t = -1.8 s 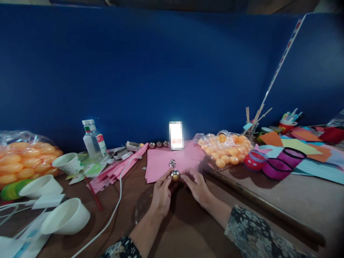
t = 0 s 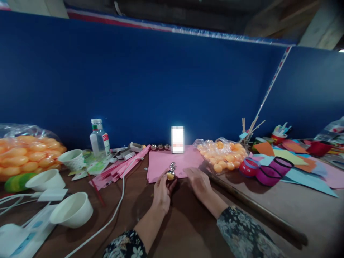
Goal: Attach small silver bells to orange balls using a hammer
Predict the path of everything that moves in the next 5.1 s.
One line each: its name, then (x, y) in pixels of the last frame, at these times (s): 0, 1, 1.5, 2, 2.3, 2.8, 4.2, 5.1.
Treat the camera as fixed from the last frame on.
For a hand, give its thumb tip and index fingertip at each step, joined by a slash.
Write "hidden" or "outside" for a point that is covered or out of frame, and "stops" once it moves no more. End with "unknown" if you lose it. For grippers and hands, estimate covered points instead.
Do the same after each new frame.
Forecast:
orange ball with silver studs: (170, 176) (180, 180) (182, 181) (182, 182) (180, 180) (179, 178) (181, 175) (184, 181)
claw hammer with wooden handle: (245, 200) (223, 189) (215, 195) (216, 198) (219, 196) (218, 194) (223, 193) (221, 195)
left hand: (168, 173)/(169, 169) (186, 185)/(180, 172) (189, 187)/(187, 176) (190, 187)/(188, 189) (187, 185)/(186, 184) (183, 182)/(181, 178) (185, 182)/(181, 168) (189, 188)/(185, 173)
right hand: (189, 175)/(184, 173) (225, 192)/(218, 182) (217, 202)/(210, 199) (218, 205)/(211, 202) (221, 206)/(215, 201) (218, 204)/(214, 202) (221, 200)/(221, 206) (220, 202)/(220, 208)

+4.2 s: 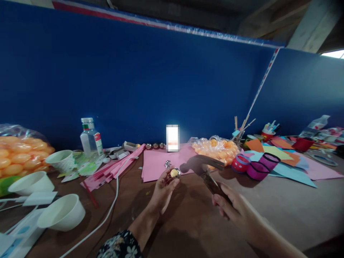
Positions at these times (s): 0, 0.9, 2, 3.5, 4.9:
orange ball with silver studs: (175, 173) (178, 179) (163, 171) (163, 172) (174, 176)
claw hammer with wooden handle: (215, 188) (214, 190) (223, 187) (235, 191) (235, 191)
left hand: (179, 180)/(175, 167) (183, 185)/(179, 171) (169, 173)/(163, 165) (168, 174)/(163, 167) (177, 179)/(172, 170)
right hand: (213, 195)/(213, 200) (212, 197)/(212, 203) (212, 182)/(209, 173) (179, 168)/(179, 171) (180, 180)/(180, 182)

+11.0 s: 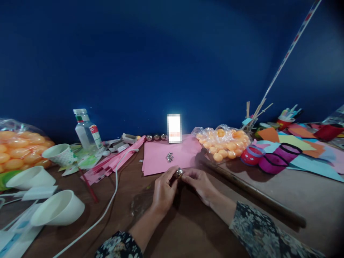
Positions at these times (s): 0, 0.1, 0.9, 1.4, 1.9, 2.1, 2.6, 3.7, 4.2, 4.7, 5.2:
orange ball with silver studs: (179, 173) (179, 174) (178, 171) (179, 173) (179, 170) (180, 169) (180, 171) (157, 168) (164, 166) (173, 170) (175, 171)
small silver stud: hidden hidden hidden hidden hidden hidden hidden hidden (177, 163) (183, 171) (182, 171)
left hand: (177, 180)/(179, 167) (177, 180)/(179, 167) (181, 176)/(176, 163) (179, 172)/(177, 166) (175, 171)/(177, 165) (175, 171)/(177, 166) (179, 173)/(178, 167) (155, 164)/(155, 160) (168, 166)/(163, 159) (176, 172)/(172, 162) (179, 176)/(174, 163)
right hand: (183, 177)/(184, 179) (183, 177)/(184, 179) (183, 174)/(183, 173) (180, 179)/(181, 168) (183, 173)/(180, 167) (183, 173)/(179, 167) (182, 176)/(180, 169) (174, 157)/(172, 158) (178, 163)/(176, 164) (185, 171)/(183, 174) (184, 171)/(183, 168)

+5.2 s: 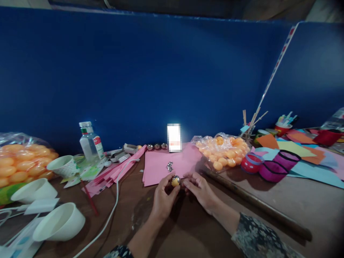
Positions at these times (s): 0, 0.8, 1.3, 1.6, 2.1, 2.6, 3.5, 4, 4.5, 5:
right hand: (184, 181)/(183, 178) (183, 183)/(184, 185) (183, 184)/(182, 187) (183, 184)/(183, 187) (183, 185)/(182, 188) (182, 186)/(183, 189) (182, 186)/(182, 190) (181, 186)/(182, 191) (181, 187)/(182, 189) (181, 184)/(183, 183)

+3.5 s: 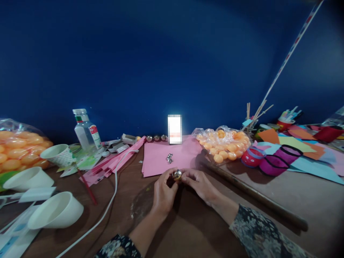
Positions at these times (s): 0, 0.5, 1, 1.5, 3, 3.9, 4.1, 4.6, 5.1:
right hand: (182, 177)/(183, 181) (182, 177)/(183, 182) (182, 178)/(183, 181) (182, 175)/(183, 175) (180, 180)/(179, 171) stops

